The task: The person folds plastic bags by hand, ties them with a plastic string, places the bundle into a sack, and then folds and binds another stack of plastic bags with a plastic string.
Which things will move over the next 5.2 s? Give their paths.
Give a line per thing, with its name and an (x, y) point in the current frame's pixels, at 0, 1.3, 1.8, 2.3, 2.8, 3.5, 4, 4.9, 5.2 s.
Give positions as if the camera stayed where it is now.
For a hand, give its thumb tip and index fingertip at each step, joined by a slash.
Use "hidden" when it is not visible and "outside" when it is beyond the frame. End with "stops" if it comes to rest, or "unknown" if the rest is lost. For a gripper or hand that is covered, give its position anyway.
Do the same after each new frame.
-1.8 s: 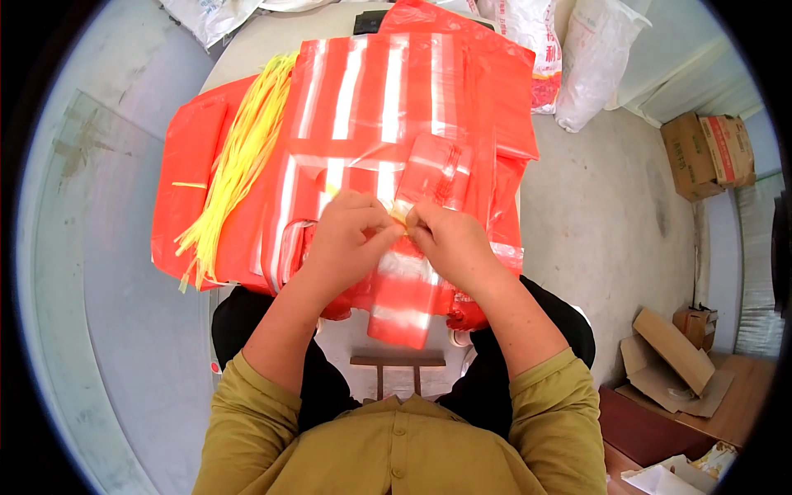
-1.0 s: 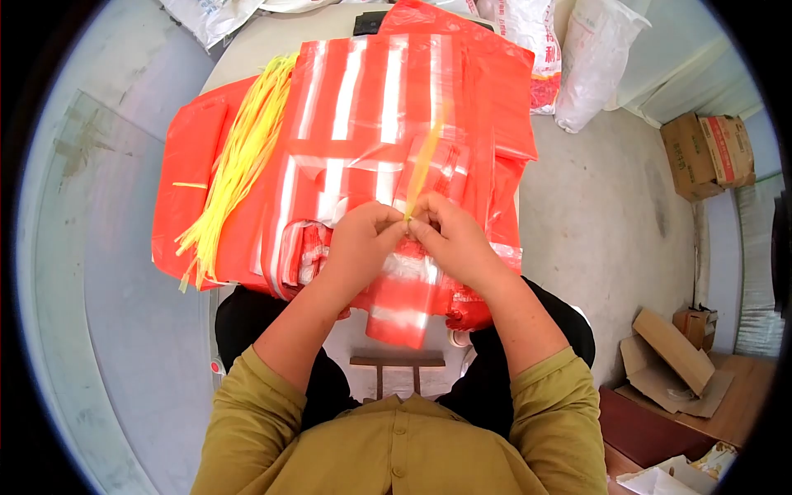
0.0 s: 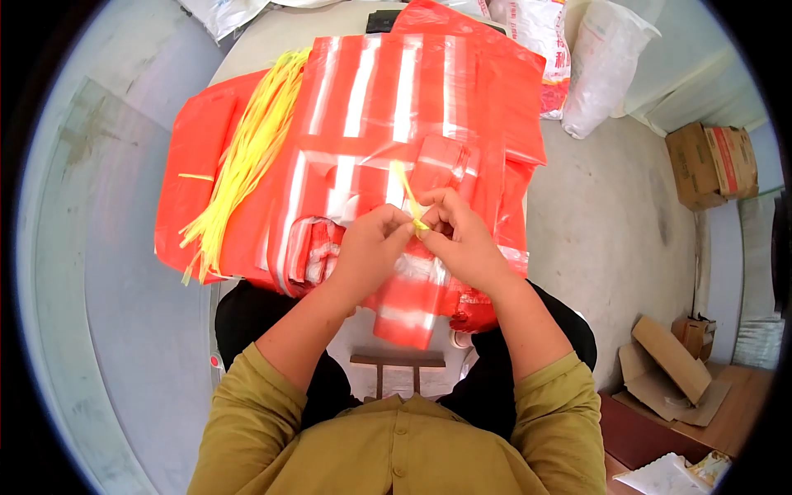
folded red-and-white striped bag bundle: (421, 251) (404, 244) (406, 269) (488, 249) (527, 278) (553, 329) (635, 358) (558, 371) (553, 360)
yellow plastic string: (418, 219) (391, 236) (407, 260) (487, 244) (533, 274) (565, 321) (641, 348) (577, 379) (570, 363)
left hand: (409, 228)/(409, 231) (368, 219)/(400, 228) (382, 233)/(405, 234) (425, 245)/(425, 229) (428, 250)/(421, 227) (444, 273)/(431, 239) (442, 292)/(424, 232) (392, 247)/(407, 213) (388, 246)/(404, 213)
right hand: (419, 236)/(418, 215) (454, 232)/(442, 186) (423, 241)/(429, 201) (467, 228)/(476, 193) (483, 224)/(482, 192) (480, 259)/(481, 219) (620, 335)/(626, 289) (518, 365)/(533, 354) (512, 349)/(524, 334)

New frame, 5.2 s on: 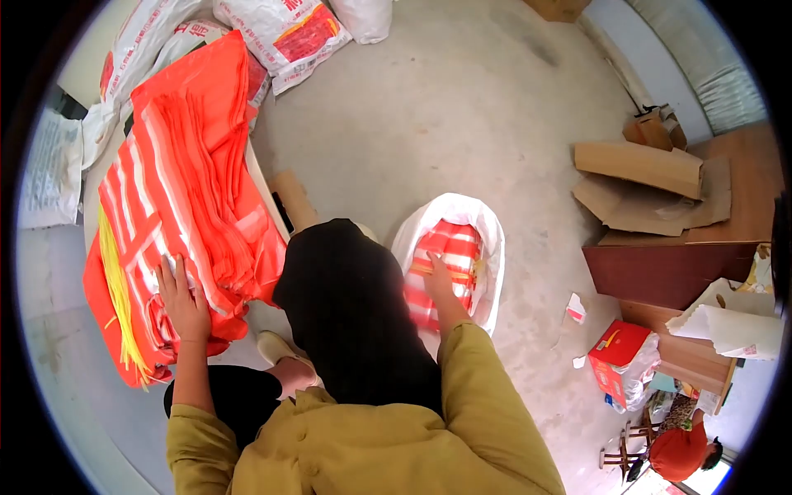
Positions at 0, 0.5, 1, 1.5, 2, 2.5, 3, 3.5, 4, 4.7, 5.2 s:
folded red-and-white striped bag bundle: (433, 267) (436, 263) (438, 261) (438, 254) (451, 257) stops
yellow plastic string: (423, 266) (430, 257) (435, 255) (441, 252) (447, 249) (447, 249) (447, 249) (447, 249) hidden hidden hidden
right hand: (426, 272)/(429, 250) (436, 271)/(434, 247) (426, 255)/(435, 231) (428, 249)/(431, 230) (421, 293)/(424, 276) (439, 287)/(442, 265) (453, 295)/(456, 269) (450, 282)/(462, 264) (449, 251)/(459, 230) (443, 284)/(454, 260) (432, 273)/(430, 265)

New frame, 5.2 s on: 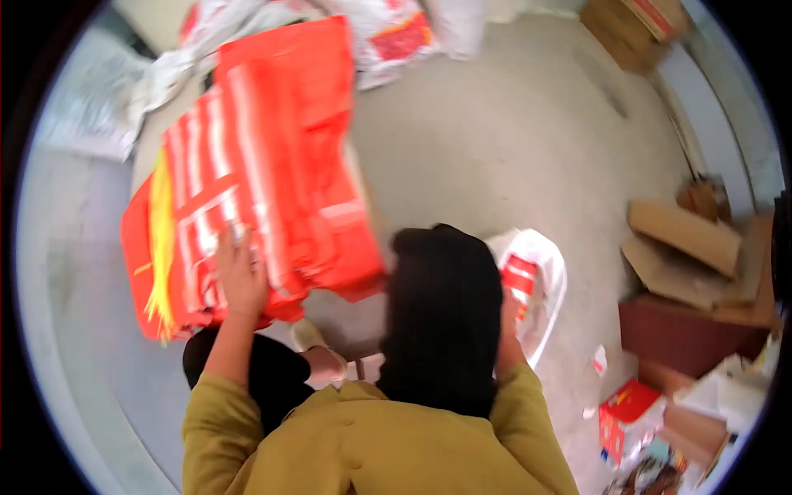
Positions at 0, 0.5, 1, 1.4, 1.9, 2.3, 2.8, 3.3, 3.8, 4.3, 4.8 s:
stack of red-and-white striped plastic bags: (225, 173) (225, 173) (225, 173) (220, 182) (227, 185) (211, 202) (229, 197) (226, 194) (229, 187) (233, 178) (230, 184)
left hand: (254, 259)/(247, 228) (261, 261)/(246, 232) (209, 271)/(201, 244) (193, 280)/(194, 259) (190, 278)/(192, 269) (147, 273)/(159, 260) (163, 279)/(177, 287) (200, 265)/(193, 255) (167, 259)/(166, 244) (164, 250)/(173, 241) (165, 265)/(165, 250)
right hand: (485, 299)/(484, 291) (523, 234)/(529, 216) (244, 276)/(232, 245) (222, 272)/(208, 247) (215, 239)/(207, 225) (172, 288)/(162, 280) (230, 275)/(217, 263) (218, 264)/(207, 257) (213, 251)/(197, 238) (205, 238)/(198, 228) (203, 239)/(202, 233)

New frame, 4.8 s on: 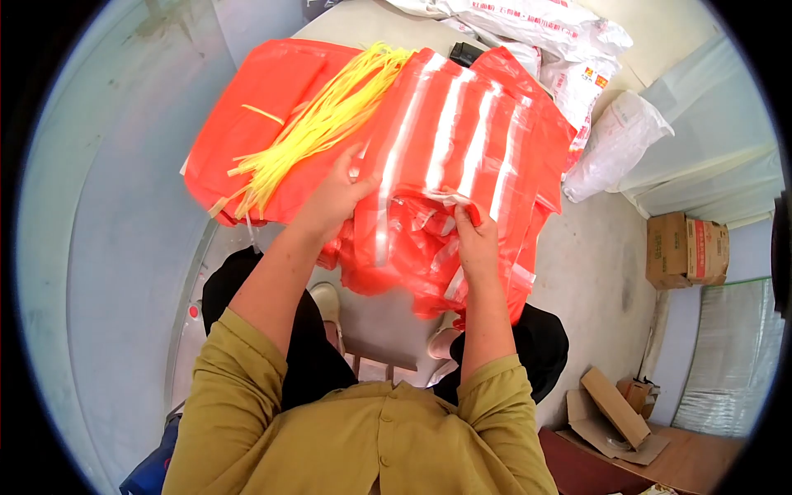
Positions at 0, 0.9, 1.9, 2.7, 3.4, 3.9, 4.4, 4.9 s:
stack of red-and-white striped plastic bags: (450, 163) (437, 171) (443, 162) (447, 158) (456, 157) (457, 160) (466, 161) (458, 167)
left hand: (379, 173)/(361, 147) (348, 227)/(349, 195) (348, 204)/(360, 194) (398, 188)/(413, 177) (418, 226)/(442, 210) (431, 198)/(419, 200) (433, 227)/(441, 215) (412, 250)/(433, 243)
right hand: (455, 205)/(445, 194) (345, 264)/(340, 246) (362, 239)/(361, 222) (443, 207)/(451, 197) (442, 240)/(444, 229) (520, 228)/(531, 213) (510, 273)/(533, 244) (488, 258)/(485, 238)

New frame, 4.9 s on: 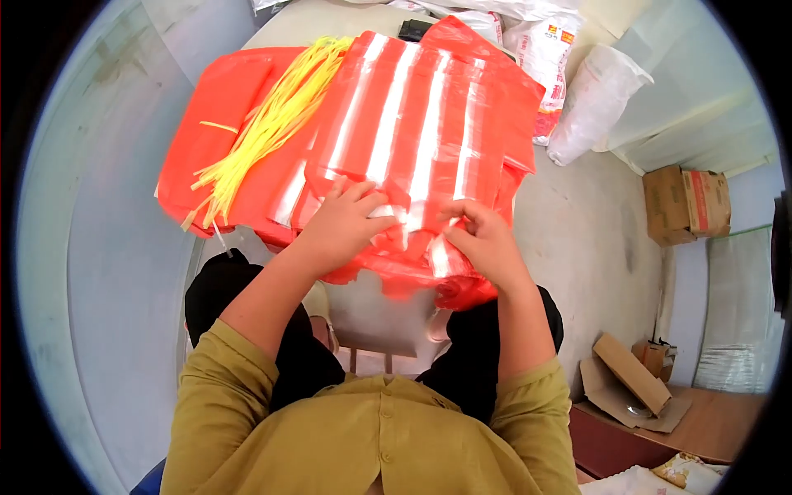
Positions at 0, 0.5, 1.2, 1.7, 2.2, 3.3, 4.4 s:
stack of red-and-white striped plastic bags: (402, 139) (406, 131) (405, 131) (404, 130) (407, 130) (412, 163) (424, 162)
left hand: (368, 231)/(390, 221) (366, 229)/(376, 224) (383, 217)/(379, 212) (383, 214)/(389, 195) (371, 211)/(386, 194) (342, 186)/(331, 188) (323, 179)/(327, 169)
right hand: (446, 228)/(442, 207) (414, 205)/(408, 187) (411, 209)/(409, 193) (406, 228)/(399, 205) (409, 221)/(402, 196) (463, 210)/(465, 184) (500, 220)/(498, 210)

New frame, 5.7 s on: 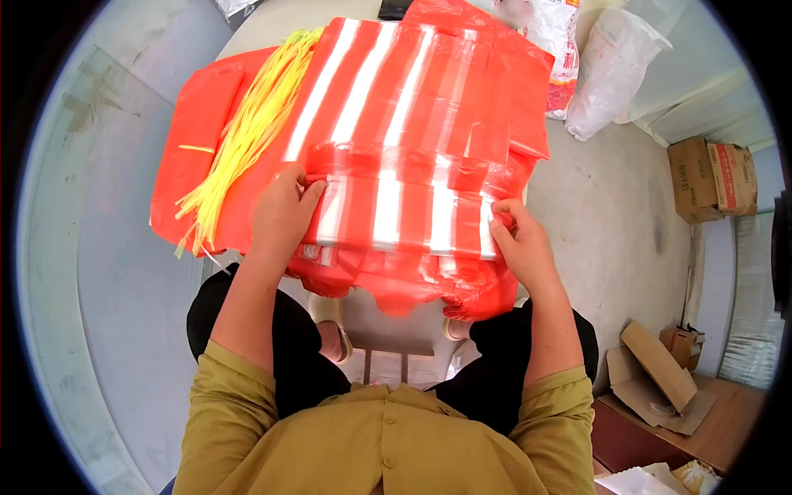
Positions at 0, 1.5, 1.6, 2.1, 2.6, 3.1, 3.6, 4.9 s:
stack of red-and-white striped plastic bags: (406, 208) (408, 192) (403, 192) (404, 185) (431, 203) (430, 199) (430, 200) (435, 206)
left hand: (317, 186)/(302, 184) (332, 191)/(332, 150) (363, 210)/(379, 165) (334, 198)/(360, 165) (381, 243)/(378, 202) (395, 260)/(391, 188) (387, 258)/(400, 200) (420, 253)/(430, 193)
right hand: (493, 225)/(495, 213) (458, 195)/(457, 152) (428, 220)/(413, 169) (482, 204)/(457, 175) (484, 225)/(484, 206) (420, 251)/(414, 238) (469, 168)/(469, 159) (423, 218)/(465, 160)

